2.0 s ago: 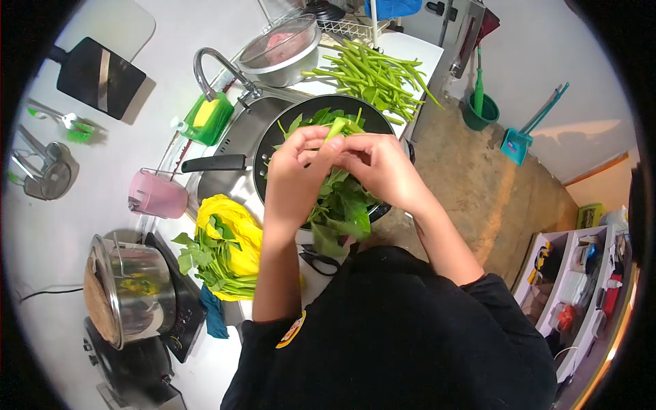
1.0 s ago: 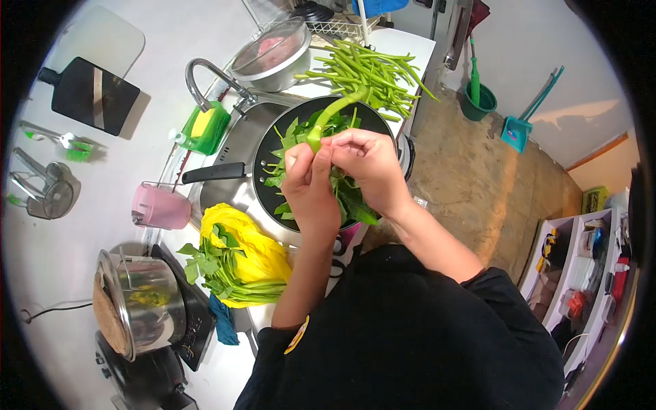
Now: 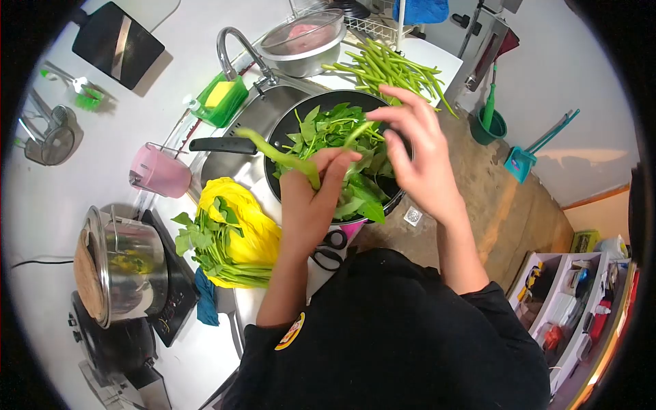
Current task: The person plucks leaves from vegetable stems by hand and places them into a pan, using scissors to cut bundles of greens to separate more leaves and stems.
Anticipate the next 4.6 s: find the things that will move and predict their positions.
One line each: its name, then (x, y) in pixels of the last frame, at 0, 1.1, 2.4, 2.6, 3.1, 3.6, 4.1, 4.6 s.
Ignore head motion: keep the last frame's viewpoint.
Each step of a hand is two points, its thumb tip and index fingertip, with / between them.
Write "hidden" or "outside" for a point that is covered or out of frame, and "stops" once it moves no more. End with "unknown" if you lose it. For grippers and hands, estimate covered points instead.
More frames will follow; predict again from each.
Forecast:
thick bent water spinach stalk: (294, 163) (276, 141) (453, 106) (477, 113) (488, 117) (482, 123) (482, 150) (475, 140)
left hand: (346, 159)/(353, 159) (288, 109)/(311, 110) (389, 159)/(397, 171) (371, 158)/(383, 165) (405, 157)/(408, 145) (397, 162)/(397, 153) (329, 126)/(334, 120) (403, 154)/(404, 141)
right hand: (391, 141)/(379, 119) (360, 139)/(351, 128) (441, 116)/(437, 108) (474, 107)/(468, 97) (445, 120)/(451, 120) (420, 132)/(432, 139) (420, 140)/(431, 147) (421, 131)/(426, 139)

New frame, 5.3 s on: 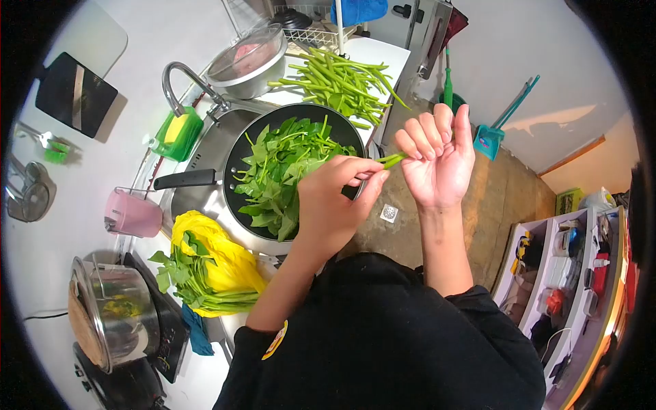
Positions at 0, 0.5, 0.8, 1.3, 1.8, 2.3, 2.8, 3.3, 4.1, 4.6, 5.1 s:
thick bent water spinach stalk: (435, 145) (443, 155) (450, 178) (383, 129) (383, 130) (335, 37) (345, 75) hidden hidden hidden hidden
long leafy water spinach stalk: hidden hidden hidden hidden hidden hidden hidden hidden (167, 253) (490, 126) (512, 139)
left hand: (377, 174)/(377, 162) (387, 179)/(386, 170) (327, 157)/(335, 159) (330, 187)/(332, 178) (248, 163)/(254, 155) (233, 227)/(226, 214) (219, 313)/(216, 305) (175, 313)/(169, 306) (167, 262)/(156, 231) (376, 203)/(384, 195) (441, 186)/(447, 179)
right hand: (466, 106)/(452, 140) (463, 119)/(447, 159) (462, 148)/(426, 184) (382, 100)/(386, 147) (352, 135)/(359, 180) (332, 57)/(351, 68) (339, 71)/(351, 64) (320, 55)/(325, 49) (226, 292)/(229, 281) (498, 120)/(487, 127) (519, 137)/(508, 145)

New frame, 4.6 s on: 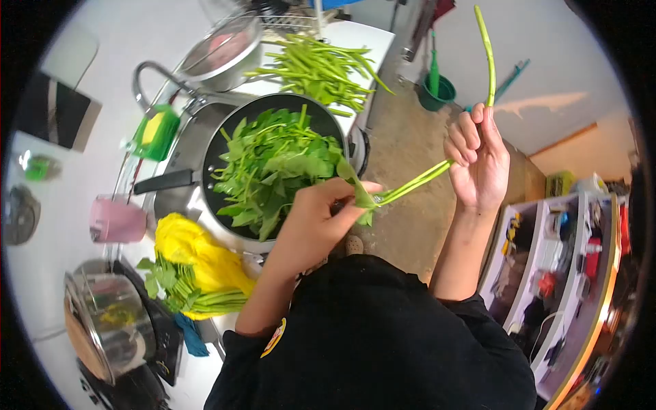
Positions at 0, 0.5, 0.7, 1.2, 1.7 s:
long leafy water spinach stalk: (484, 118) (508, 133) (510, 123) (454, 103) (440, 90)
left hand: (358, 202)/(366, 192) (428, 182)/(435, 175) (420, 180)/(424, 175) (369, 145)/(372, 145) (379, 163)/(378, 154)
right hand: (493, 111)/(481, 119) (516, 131)/(503, 139) (517, 121)/(505, 131) (462, 103)/(446, 119) (444, 95)/(424, 112)

